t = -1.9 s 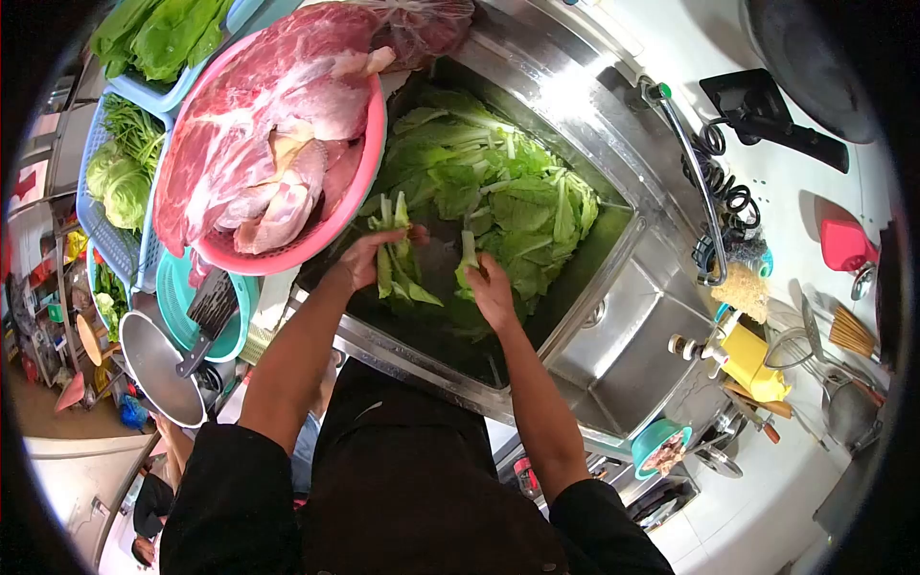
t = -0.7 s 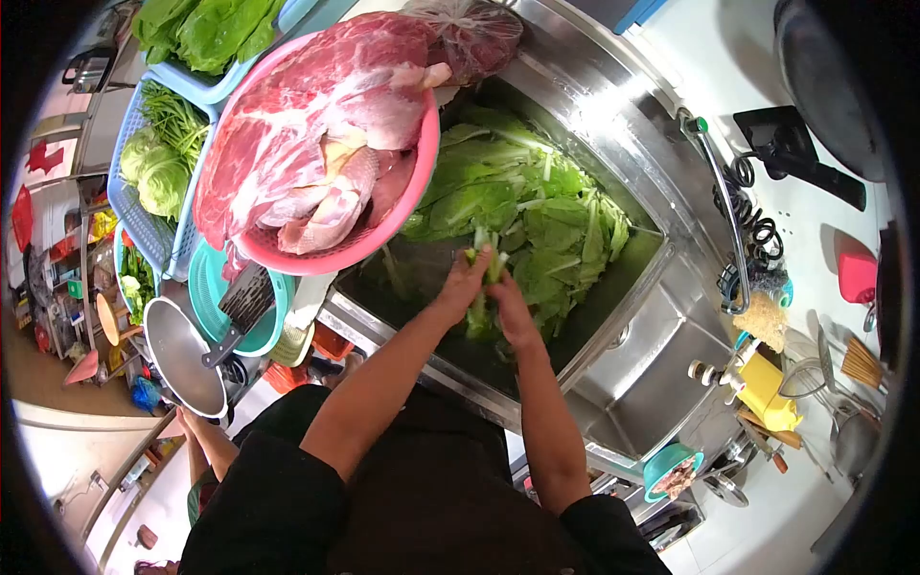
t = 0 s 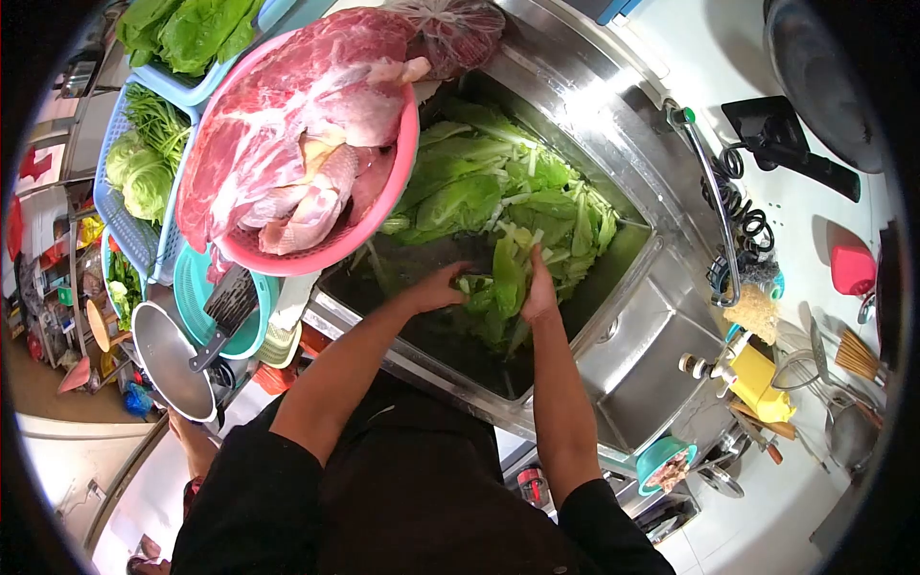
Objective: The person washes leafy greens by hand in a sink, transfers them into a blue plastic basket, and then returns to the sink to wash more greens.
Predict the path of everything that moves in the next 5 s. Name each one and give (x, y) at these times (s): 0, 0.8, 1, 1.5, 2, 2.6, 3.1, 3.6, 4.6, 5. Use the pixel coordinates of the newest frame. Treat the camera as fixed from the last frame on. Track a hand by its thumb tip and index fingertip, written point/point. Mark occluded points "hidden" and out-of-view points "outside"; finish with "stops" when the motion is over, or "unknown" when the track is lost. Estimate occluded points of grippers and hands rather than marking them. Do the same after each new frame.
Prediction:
bunch of leafy greens: (503, 285) (477, 286) (487, 296) (490, 300) (451, 284) (508, 305) (495, 310) (492, 315) (486, 294) (514, 268)
left hand: (474, 294)/(470, 267) (472, 308)/(463, 283) (423, 278)/(410, 263) (413, 259)/(412, 259) (427, 255)/(434, 266) (444, 302)/(457, 287) (455, 303)/(443, 298) (469, 292)/(454, 264) (451, 211)/(441, 204) (434, 245)/(424, 238)
right hand: (525, 252)/(512, 250) (469, 271)/(465, 261) (473, 280)/(478, 279) (474, 290)/(476, 288) (452, 294)/(466, 275) (498, 296)/(500, 289) (488, 291)/(488, 290) (487, 286)/(484, 289) (480, 268)/(487, 264) (507, 247)/(514, 241)

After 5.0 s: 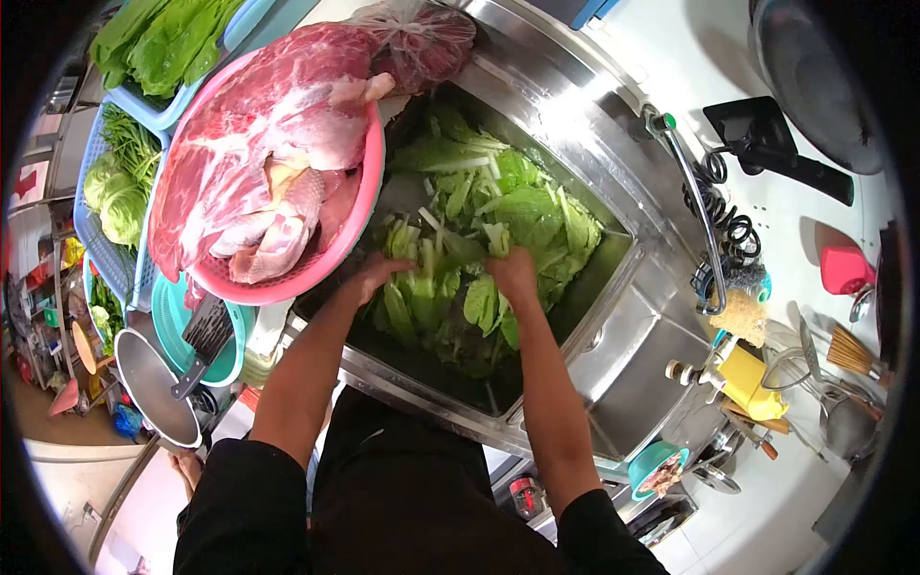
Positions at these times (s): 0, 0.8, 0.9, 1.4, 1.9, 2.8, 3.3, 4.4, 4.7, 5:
bunch of leafy greens: (492, 285) (507, 308) (485, 336) (492, 348) (463, 334) (495, 304) (497, 315) (467, 317) (475, 326) (455, 319)
left hand: (409, 264)/(400, 256) (411, 265)/(382, 235) (440, 279)/(416, 257) (431, 281)/(410, 278) (449, 303)/(435, 303) (431, 285)/(432, 275) (425, 276)/(424, 268) (416, 292)/(400, 274) (380, 271)/(370, 262) (434, 286)/(433, 284)
right hand: (484, 263)/(491, 257) (503, 284)/(508, 276) (476, 315)/(487, 309) (491, 338)/(495, 318) (469, 337)/(462, 318) (485, 288)/(493, 280) (492, 297)/(495, 284) (456, 302)/(462, 292) (467, 318)/(470, 300) (451, 311)/(451, 292)

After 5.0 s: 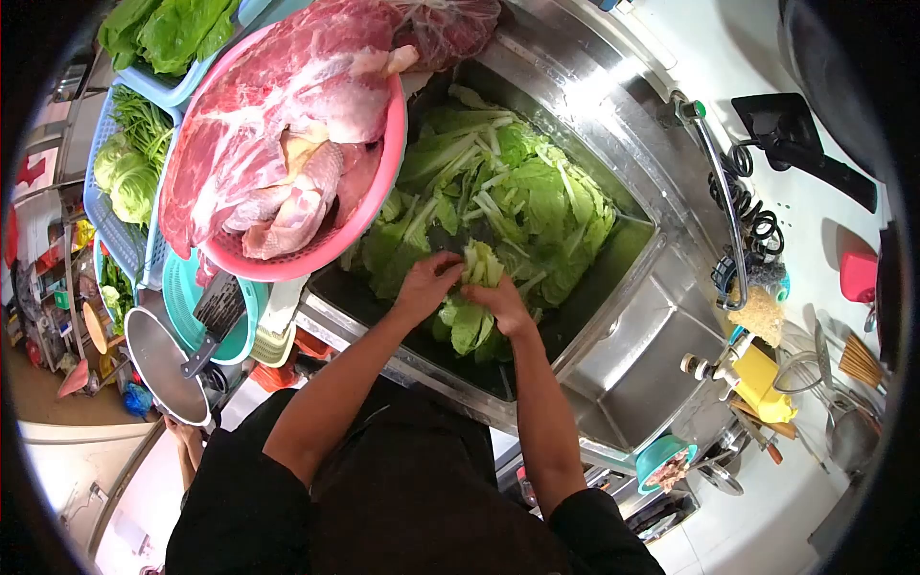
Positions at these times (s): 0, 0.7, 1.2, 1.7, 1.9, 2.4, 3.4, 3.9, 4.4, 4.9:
bunch of leafy greens: (473, 300) (505, 308) (492, 287) (526, 302) (537, 308) (516, 316) (440, 264) (440, 272) (432, 281) (496, 286)
left hand: (453, 266)/(452, 263) (461, 266)/(461, 254) (463, 288)/(466, 256) (418, 326)/(428, 312) (449, 335)/(455, 324) (450, 326)/(450, 320) (427, 220)/(431, 218) (448, 239)/(443, 217) (447, 257)/(439, 244) (463, 293)/(490, 253)
right hand: (470, 292)/(470, 273) (500, 297)/(501, 286) (483, 268)/(492, 247) (521, 287)/(521, 273) (534, 297)/(535, 282) (509, 310)/(505, 291) (447, 247)/(451, 251) (456, 248)/(458, 249) (449, 264)/(456, 276) (495, 286)/(508, 266)

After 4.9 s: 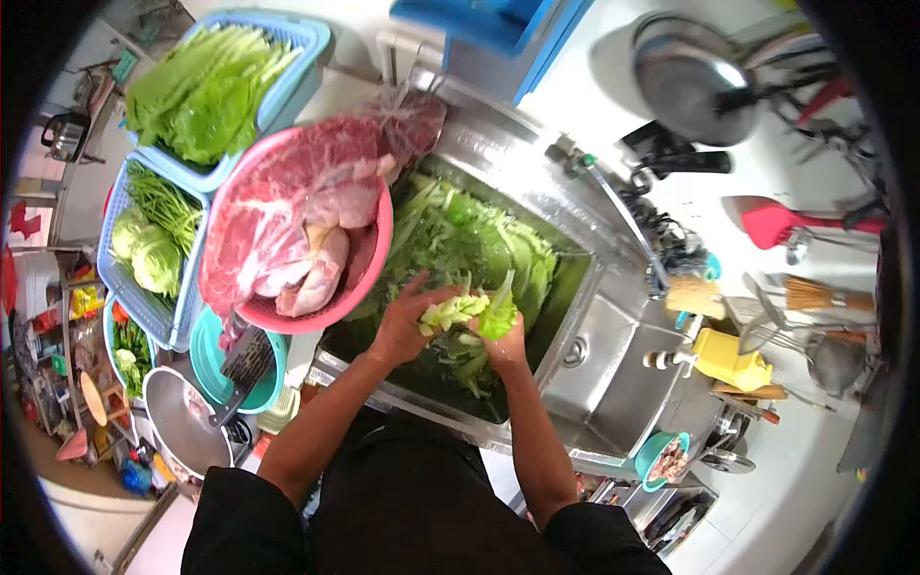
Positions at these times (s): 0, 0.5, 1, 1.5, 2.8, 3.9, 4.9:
bunch of leafy greens: (467, 316) (505, 306) (512, 305) (504, 324) (182, 75) (188, 91) (184, 86)
left hand: (445, 323)/(459, 291) (496, 331)/(501, 300) (509, 333)/(511, 305) (533, 356)/(536, 312) (195, 44)/(191, 27) (235, 97)/(230, 62) (233, 88)/(235, 76)
right hand: (467, 317)/(474, 303) (506, 309)/(519, 287) (517, 318)/(517, 296) (589, 312)/(532, 297) (579, 383)/(570, 375) (547, 410)/(543, 362) (536, 397)/(532, 389)

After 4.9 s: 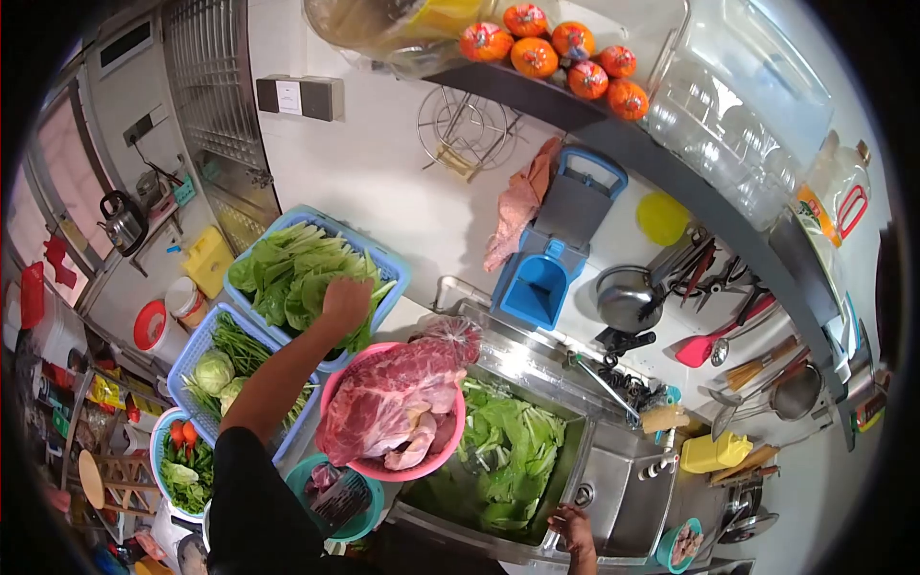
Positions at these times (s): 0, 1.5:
bunch of leafy greens: (309, 280) (313, 299)
left hand: (367, 306)/(367, 296) (503, 459)/(477, 465)
right hand: (565, 509)/(560, 506) (514, 460)/(519, 459)

